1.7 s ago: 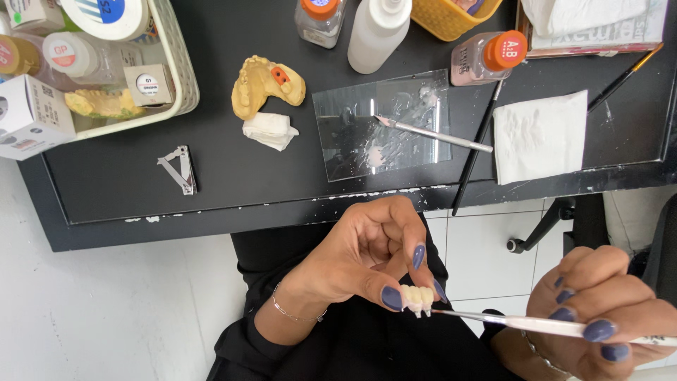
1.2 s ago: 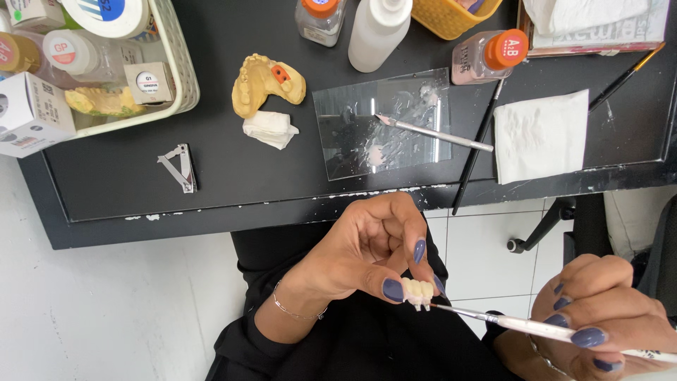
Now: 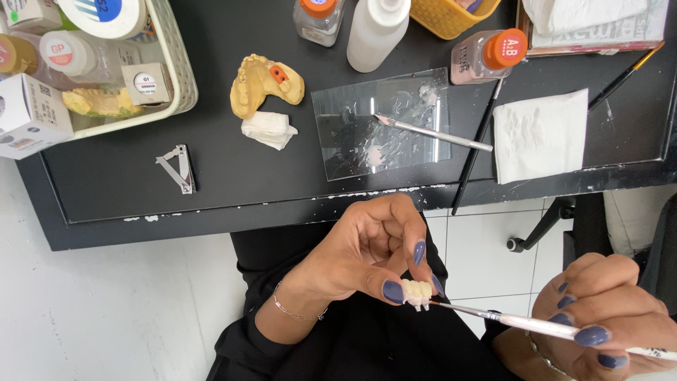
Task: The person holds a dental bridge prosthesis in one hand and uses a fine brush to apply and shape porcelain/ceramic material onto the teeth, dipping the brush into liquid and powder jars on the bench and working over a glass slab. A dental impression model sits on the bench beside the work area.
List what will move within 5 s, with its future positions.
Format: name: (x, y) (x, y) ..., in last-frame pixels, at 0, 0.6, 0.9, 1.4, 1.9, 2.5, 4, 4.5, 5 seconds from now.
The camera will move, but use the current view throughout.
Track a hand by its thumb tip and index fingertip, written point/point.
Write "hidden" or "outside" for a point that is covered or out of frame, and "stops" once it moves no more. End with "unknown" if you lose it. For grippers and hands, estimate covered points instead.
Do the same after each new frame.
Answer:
ivory dental bridge: (418, 293) (416, 294) (417, 294) (411, 290) (360, 177) (328, 149) (364, 153) (371, 148) (371, 135)
fine white-handled brush: (566, 332) (563, 331) (562, 330) (566, 326) (593, 208) (513, 162) outside (487, 182) (457, 168)
left hand: (399, 290)/(404, 252) (396, 291)/(405, 251) (397, 291)/(403, 253) (393, 287)/(402, 246) (352, 180)/(339, 151) (320, 147)/(307, 128) (356, 152)/(327, 139) (361, 145)/(338, 133) (359, 128)/(337, 122)
right hand: (605, 348)/(591, 333) (594, 349)/(584, 331) (597, 347)/(585, 331) (606, 343)/(591, 325) (607, 213)/(609, 202) (511, 154)/(512, 149) outside (478, 171)/(484, 165) (451, 161)/(453, 152)

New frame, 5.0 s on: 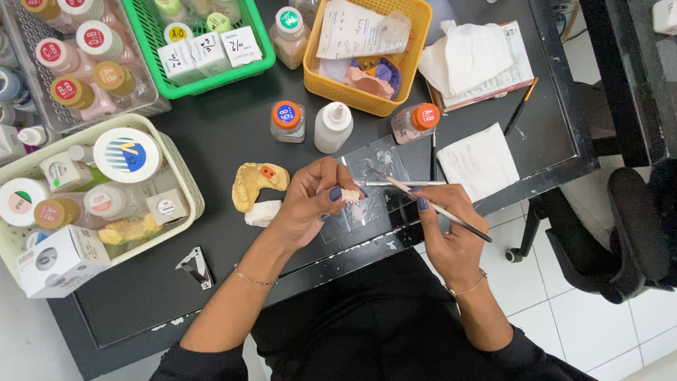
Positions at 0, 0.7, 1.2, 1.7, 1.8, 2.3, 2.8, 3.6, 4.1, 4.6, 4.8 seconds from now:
ivory dental bridge: (350, 196) (353, 196) (354, 199) (350, 196) (350, 196) (348, 194) (348, 194) (363, 182) (368, 190) stops
fine white-handled brush: (428, 203) (425, 209) (514, 202) (493, 207) (492, 207) (487, 207) (478, 212) (462, 201) (453, 208) stops
left hand: (339, 193)/(320, 193) (340, 192)/(321, 194) (345, 199)/(322, 196) (340, 194)/(320, 194) (340, 194)/(319, 195) (338, 193)/(318, 192) (339, 192)/(318, 193) (348, 179)/(330, 187) (357, 191)/(337, 192) stops
right hand: (422, 199)/(420, 192) (424, 209)/(419, 201) (511, 204)/(513, 189) (501, 215)/(493, 199) (499, 215)/(495, 200) (484, 220)/(486, 207) (482, 225)/(479, 211) (469, 203)/(458, 201) (455, 205)/(447, 203) stops

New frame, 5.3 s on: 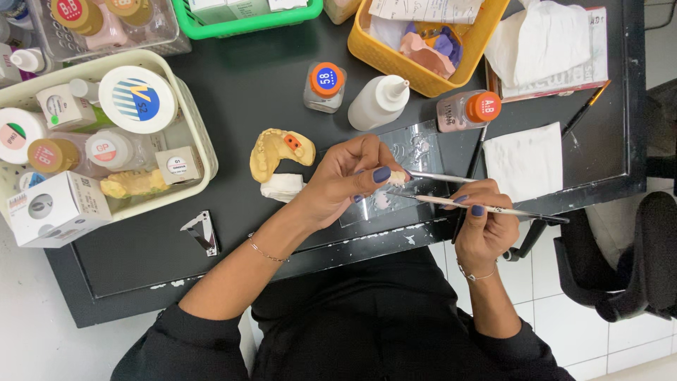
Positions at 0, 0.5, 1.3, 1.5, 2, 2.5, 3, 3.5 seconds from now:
ivory dental bridge: (397, 178) (395, 176) (380, 166) (379, 165) (383, 165) stops
fine white-handled brush: (475, 206) (469, 204) (492, 230) (475, 242) (484, 259) (457, 213) (452, 207) (542, 207)
left hand: (384, 176)/(359, 173) (384, 173)/(358, 172) (364, 164)/(342, 164) (366, 162)/(342, 162) (369, 161)/(346, 162) stops
right hand: (475, 203)/(465, 199) (468, 199)/(460, 196) (488, 219)/(487, 209) (460, 236)/(461, 225) (457, 248)/(463, 239) (460, 218)/(453, 199) (456, 220)/(448, 200) (556, 213)/(546, 199)

